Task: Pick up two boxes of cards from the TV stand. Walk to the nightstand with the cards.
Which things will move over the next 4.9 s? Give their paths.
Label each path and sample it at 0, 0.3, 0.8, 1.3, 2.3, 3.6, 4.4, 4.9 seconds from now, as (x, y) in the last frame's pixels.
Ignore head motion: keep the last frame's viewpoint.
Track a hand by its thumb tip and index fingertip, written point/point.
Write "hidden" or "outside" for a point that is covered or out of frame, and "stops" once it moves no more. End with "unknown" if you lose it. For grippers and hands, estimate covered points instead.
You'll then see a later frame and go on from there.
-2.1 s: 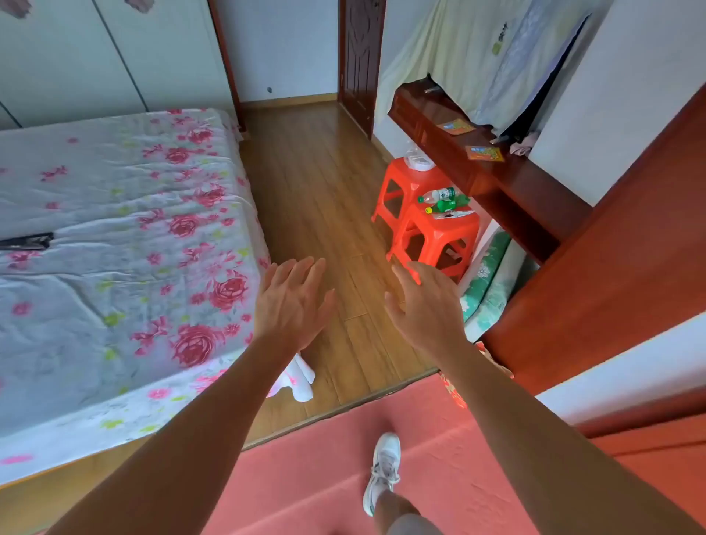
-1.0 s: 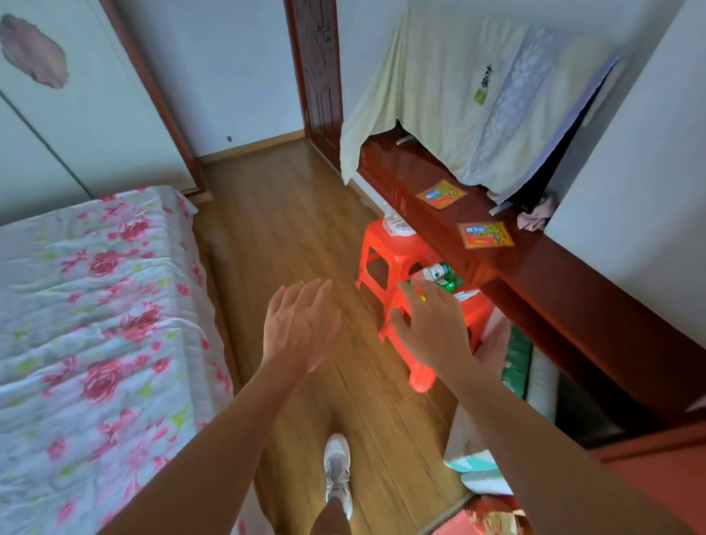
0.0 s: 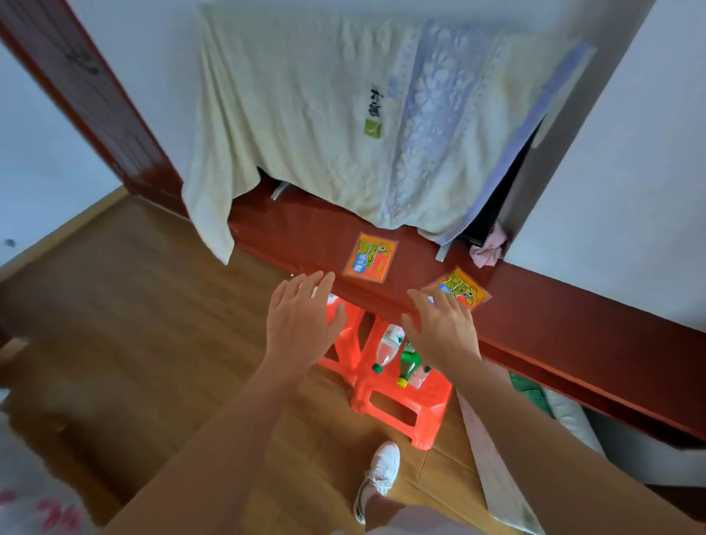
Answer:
orange card packet with cartoon kangaroo: (371, 258) (371, 258) (371, 258) (371, 258) (377, 258) (391, 217) (228, 260) (25, 358)
orange card packet with cartoon kangaroo: (458, 291) (458, 291) (458, 291) (451, 294) (451, 297) (470, 250) (307, 244) (123, 293)
left hand: (336, 305)/(326, 279) (363, 255)/(357, 236) (374, 229)/(362, 224) (371, 253)/(346, 252) (385, 261)/(364, 254) (393, 211)/(394, 214) (224, 258)/(230, 261) (14, 357)/(27, 357)
right hand: (410, 319)/(414, 298) (426, 274)/(434, 257) (451, 269)/(469, 258) (444, 282)/(479, 297) (448, 288)/(460, 298) (472, 233)/(475, 233) (303, 236)/(298, 233) (109, 286)/(105, 283)

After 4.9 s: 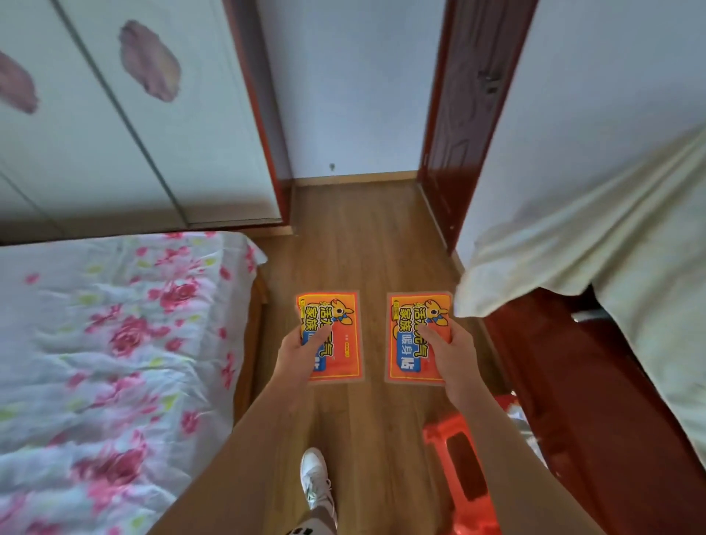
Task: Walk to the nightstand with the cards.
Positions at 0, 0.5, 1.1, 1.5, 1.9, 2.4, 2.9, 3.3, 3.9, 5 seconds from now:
orange card packet with cartoon kangaroo: (331, 336) (251, 257) (266, 196) (291, 153) (281, 141) (231, 122) (177, 125) (144, 115) (69, 126) outside
orange card packet with cartoon kangaroo: (418, 338) (318, 243) (315, 184) (332, 139) (318, 127) (263, 104) (202, 105) (161, 98) (86, 111) outside
left hand: (326, 328)/(330, 331) (247, 248)/(252, 253) (261, 191)/(264, 194) (286, 148)/(286, 151) (278, 136)/(279, 141) (227, 119)/(229, 122) (173, 121)/(175, 125) (139, 112)/(143, 117) (63, 125)/(65, 125) outside
right hand: (418, 329)/(419, 325) (318, 234)/(319, 232) (314, 178)/(314, 176) (331, 133)/(333, 133) (316, 121)/(317, 121) (259, 100)/(261, 100) (198, 102)/(198, 102) (156, 95)/(156, 97) (81, 108)/(81, 109) outside

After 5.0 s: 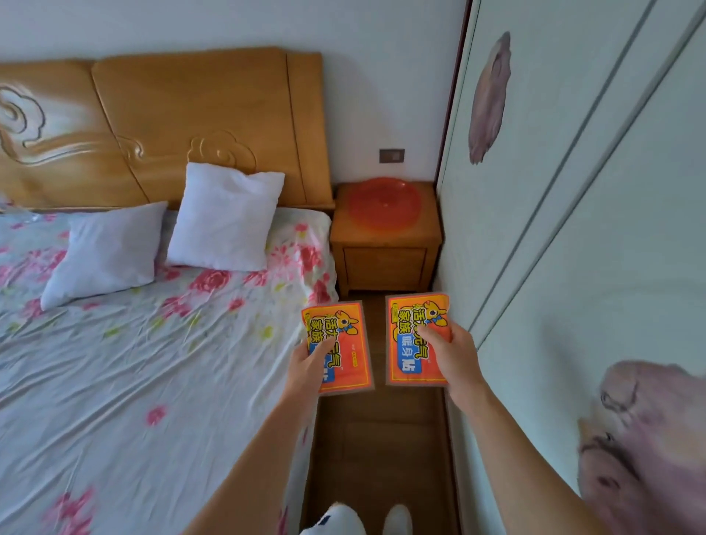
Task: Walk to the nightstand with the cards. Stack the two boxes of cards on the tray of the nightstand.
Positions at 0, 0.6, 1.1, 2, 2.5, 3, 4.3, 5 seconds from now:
orange card packet with cartoon kangaroo: (338, 347) (344, 234) (341, 179) (360, 143) (357, 161) (361, 194) (380, 206) (382, 206)
orange card packet with cartoon kangaroo: (418, 340) (401, 231) (393, 184) (401, 147) (397, 167) (387, 202) (389, 205) hidden
left hand: (331, 338)/(333, 341) (339, 229)/(340, 232) (339, 175)/(341, 178) (357, 143)/(357, 146) (354, 162)/(353, 164) (357, 196)/(356, 193) (377, 211)/(375, 209) (371, 209)/(368, 205)
right hand: (417, 327)/(419, 326) (400, 218)/(403, 220) (392, 175)/(395, 175) (400, 139)/(401, 139) (396, 162)/(397, 161) (389, 197)/(389, 196) (396, 226)/(403, 220) (394, 226)/(403, 222)

